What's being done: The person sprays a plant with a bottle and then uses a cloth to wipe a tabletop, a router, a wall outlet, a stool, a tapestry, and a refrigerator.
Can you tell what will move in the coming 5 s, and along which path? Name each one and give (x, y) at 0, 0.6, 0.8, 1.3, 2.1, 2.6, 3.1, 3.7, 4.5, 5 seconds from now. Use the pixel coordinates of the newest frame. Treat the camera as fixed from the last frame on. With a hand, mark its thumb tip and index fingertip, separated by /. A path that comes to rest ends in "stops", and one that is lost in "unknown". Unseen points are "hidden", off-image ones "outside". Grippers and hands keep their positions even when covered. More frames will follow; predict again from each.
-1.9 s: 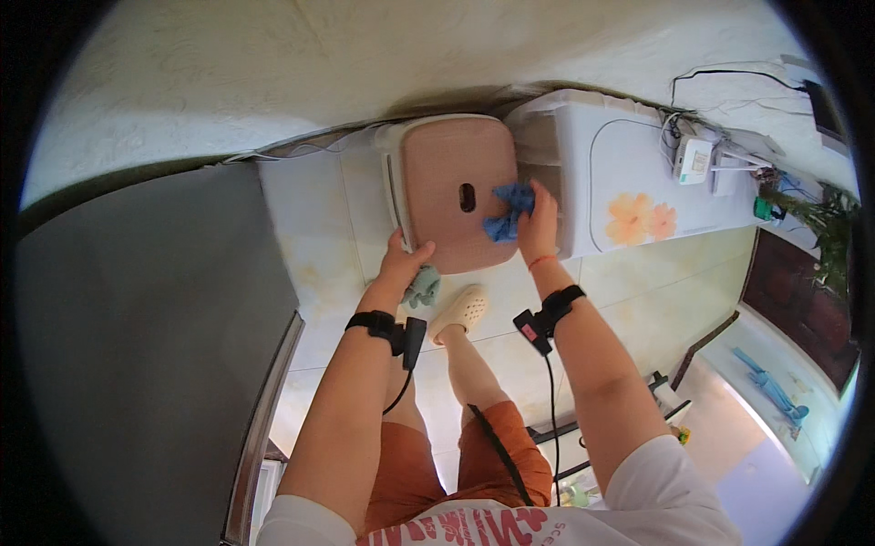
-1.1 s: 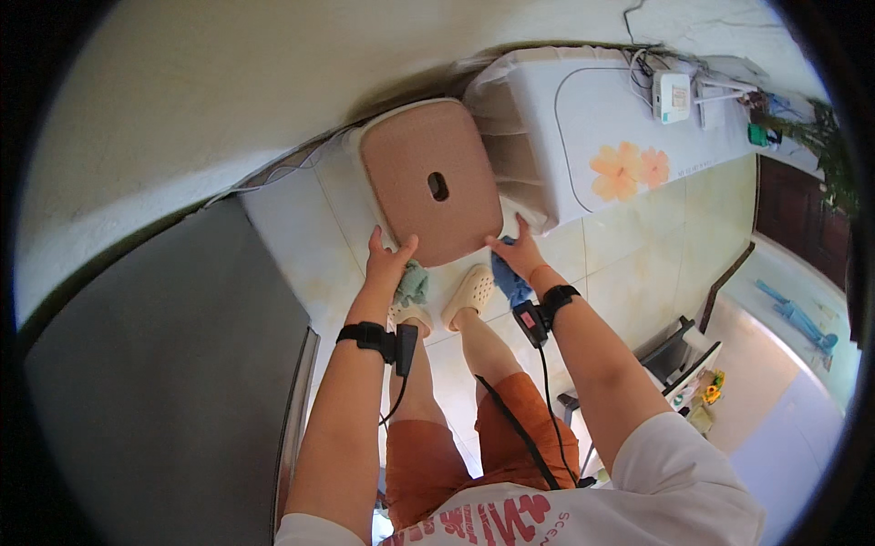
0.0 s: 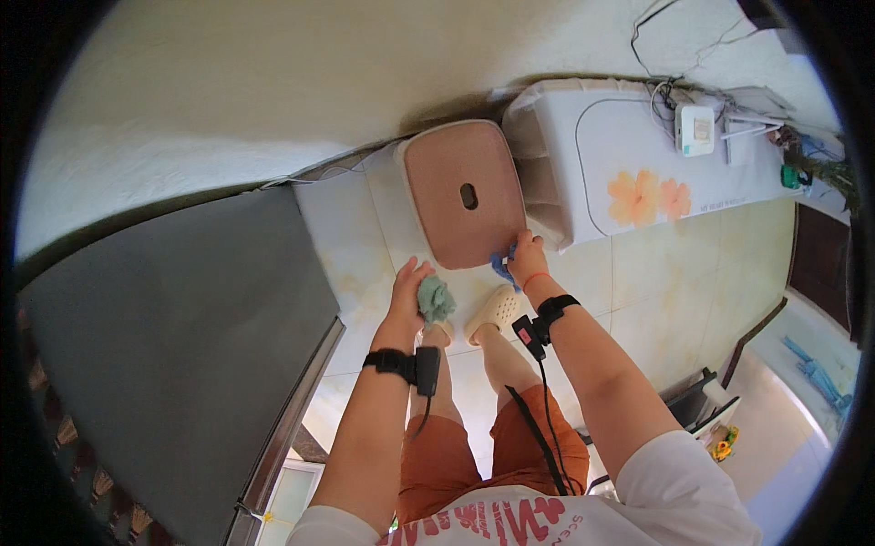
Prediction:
blue cloth: (503, 265) (488, 236) (537, 225) (475, 302) hidden (43, 315) (30, 312) hidden hidden (38, 354)
green cloth: (435, 299) (404, 357) (410, 349) (395, 362) (227, 482) (105, 452) (58, 392) (70, 375) (88, 398) (102, 403)
left hand: (428, 260)/(421, 255) (395, 321)/(395, 313) (404, 309)/(402, 301) (379, 322)/(385, 307) (176, 463)/(170, 425) (60, 431)/(47, 377) unknown
right hand: (509, 246)/(523, 231) (475, 268)/(470, 255) (525, 230)/(535, 214) (487, 290)/(482, 267) unknown

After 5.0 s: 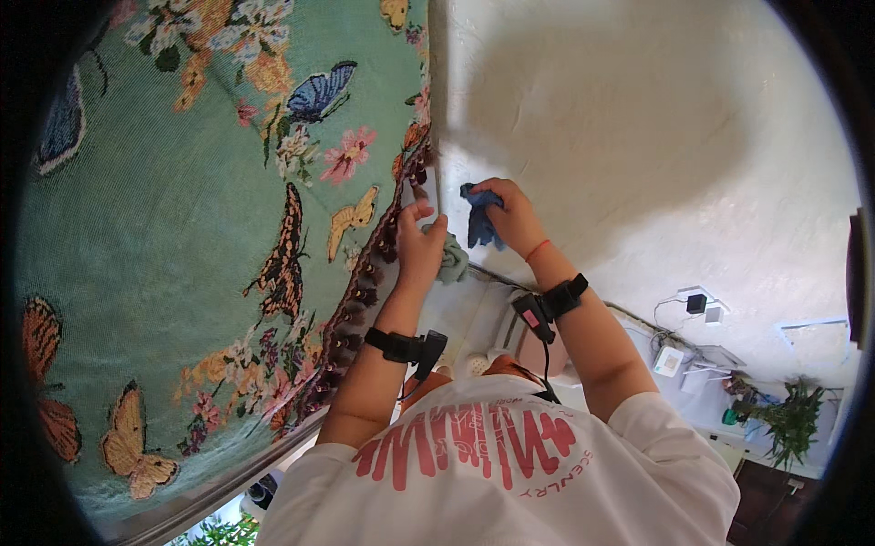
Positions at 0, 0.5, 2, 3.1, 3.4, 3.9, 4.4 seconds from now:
blue cloth: (480, 214) (473, 206) (477, 231) (482, 238) (472, 247) (445, 230) (444, 264)
green cloth: (453, 258) (450, 242) (460, 255) (429, 298) (438, 273) (434, 282) (426, 305)
left hand: (443, 213)/(425, 201) (434, 191)/(436, 187) (445, 214)/(406, 197) (428, 249)/(417, 232) (424, 227)/(393, 213) (411, 235)/(411, 229) (431, 263)/(430, 245)
right hand: (491, 203)/(477, 190) (475, 191)/(471, 174) (480, 203)/(470, 192) (483, 227)/(479, 210) (470, 228)/(467, 211) (455, 236)/(447, 218) (468, 263)/(443, 251)

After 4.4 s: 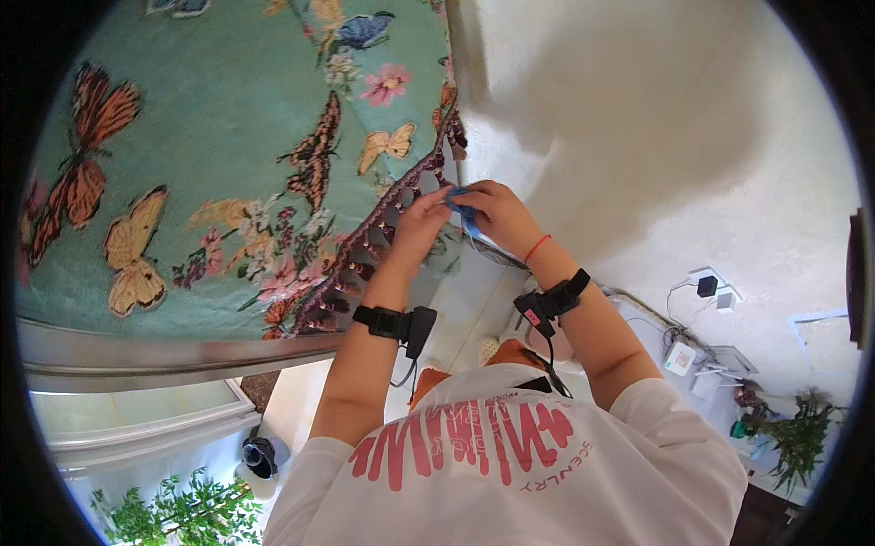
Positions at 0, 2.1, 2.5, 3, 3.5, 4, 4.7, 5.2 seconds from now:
blue cloth: (462, 207) (449, 214) (451, 230) (457, 243) (450, 235) (435, 262) (448, 257) (433, 258)
green cloth: (443, 250) (430, 257) (425, 265) (423, 307) (427, 284) (418, 300) (425, 302) (409, 312)
left hand: (451, 208)/(452, 195) (422, 208)/(428, 209) (421, 213)/(424, 218) (418, 255)/(384, 232) (422, 232)/(420, 229) (421, 256)/(418, 248) (410, 252)/(382, 231) (403, 258)/(405, 250)
right hand: (485, 210)/(462, 194) (455, 229)/(436, 215) (463, 241)/(448, 231) (469, 236)/(454, 223) (466, 236)/(450, 216) (452, 258)/(432, 249) (461, 255)/(443, 239) (448, 263)/(428, 254)

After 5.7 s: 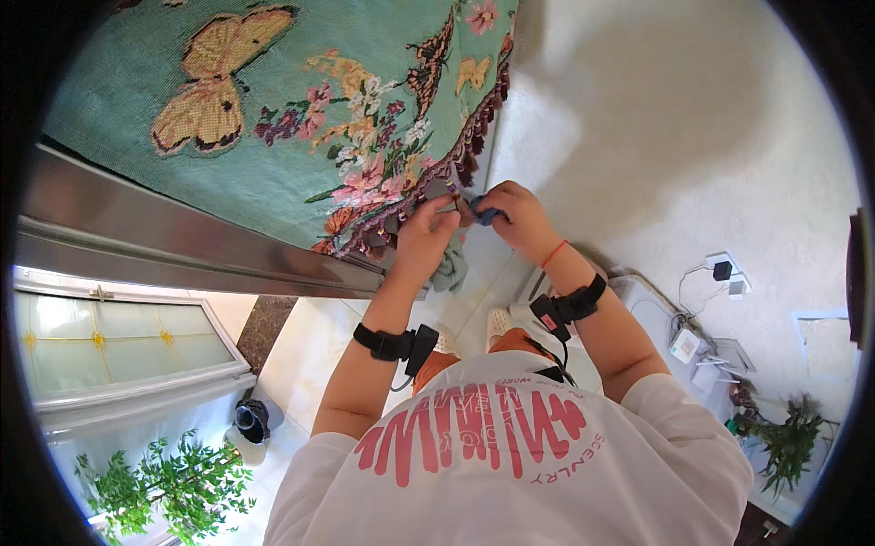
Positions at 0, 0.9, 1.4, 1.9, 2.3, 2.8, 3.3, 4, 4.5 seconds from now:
blue cloth: (484, 213) (480, 216) (473, 236) (486, 240) (458, 231) (449, 235) (468, 243) (439, 256) (464, 248)
green cloth: (450, 266) (442, 260) (440, 274) (441, 297) (428, 279) (433, 280) (430, 311) (426, 296) (422, 316)
left hand: (455, 211)/(450, 201) (442, 205)/(441, 203) (446, 228)/(444, 216) (433, 242)/(402, 213) (426, 223)/(422, 224) (428, 229)/(422, 223) (417, 258)/(384, 232) (415, 245)/(416, 242) (414, 264)/(411, 260)
right hand: (498, 214)/(482, 205) (483, 212)/(475, 197) (486, 235)/(472, 220) (485, 236)/(480, 211) (470, 233)/(450, 218) (478, 237)/(458, 228) (480, 241)/(465, 208) (461, 258)/(438, 251) (473, 244)/(453, 228)

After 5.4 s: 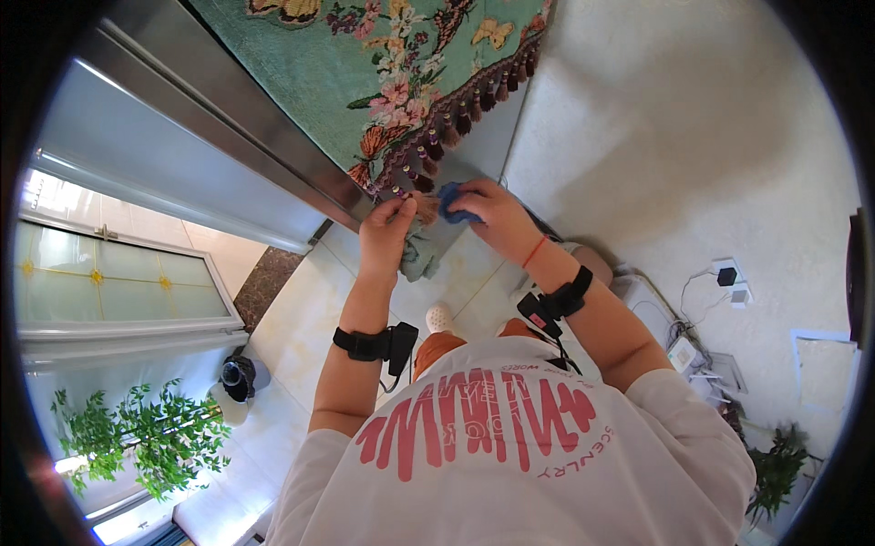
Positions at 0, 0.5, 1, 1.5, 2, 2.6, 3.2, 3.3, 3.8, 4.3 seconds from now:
blue cloth: (455, 203) (454, 199) (462, 200) (453, 192) (465, 230) (416, 223) (444, 181) (443, 205) (490, 157) (490, 173)
green cloth: (418, 254) (418, 258) (426, 257) (416, 257) (415, 261) (425, 278) (439, 264) (447, 259) (472, 213) (456, 230)
left hand: (413, 200)/(416, 201) (414, 199)/(412, 194) (424, 196)/(417, 197) (413, 192)/(409, 205) (406, 203)/(404, 212) (412, 258)/(423, 253) (436, 249)/(444, 250) (441, 248)/(450, 249) (461, 203)/(470, 203) (448, 222)/(454, 217)
right hand: (475, 218)/(451, 204) (476, 213)/(457, 197) (482, 209)/(463, 187) (474, 212)/(454, 191) (465, 223)/(454, 198) (409, 224)/(425, 196) (443, 180)/(458, 159) (449, 193)/(458, 179) (489, 158)/(499, 143) (494, 175)/(502, 157)

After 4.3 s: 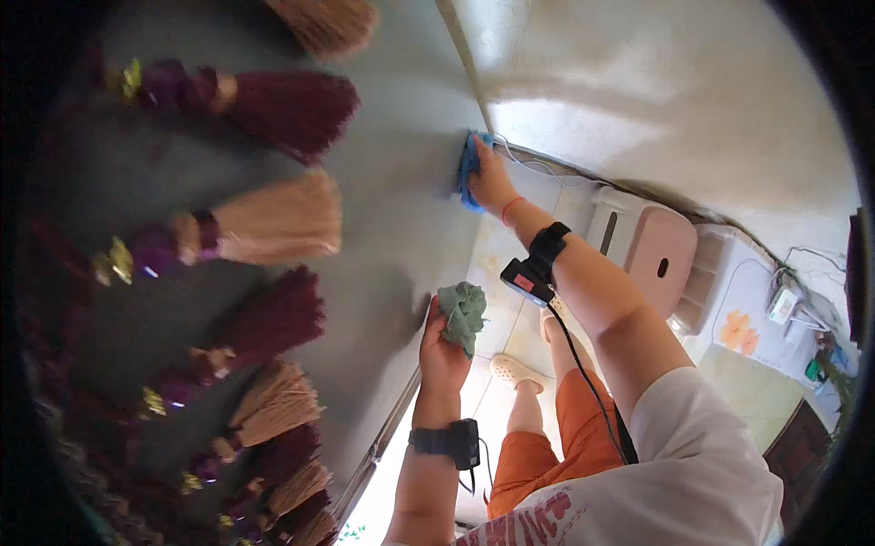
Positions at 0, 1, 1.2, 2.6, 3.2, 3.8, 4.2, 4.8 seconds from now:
blue cloth: (470, 169) (488, 161) (483, 201) (461, 273) (464, 296) (466, 306) (482, 266) (454, 331)
green cloth: (462, 315) (477, 298) (479, 301) (479, 311) (474, 311) (466, 312) (464, 291) (465, 347)
left hand: (444, 310)/(450, 291) (466, 293)/(468, 279) (464, 299)/(465, 286) (468, 307)/(466, 299) (458, 310)/(453, 297) (453, 301)/(456, 295) (442, 307)/(432, 301) (455, 347)/(451, 342)
right hand: (477, 169)/(475, 133) (481, 169)/(485, 149) (479, 187)/(482, 174) (457, 263)/(457, 252) (460, 289)/(456, 287) (463, 304)/(462, 289) (467, 277)/(461, 275) (443, 324)/(441, 320)

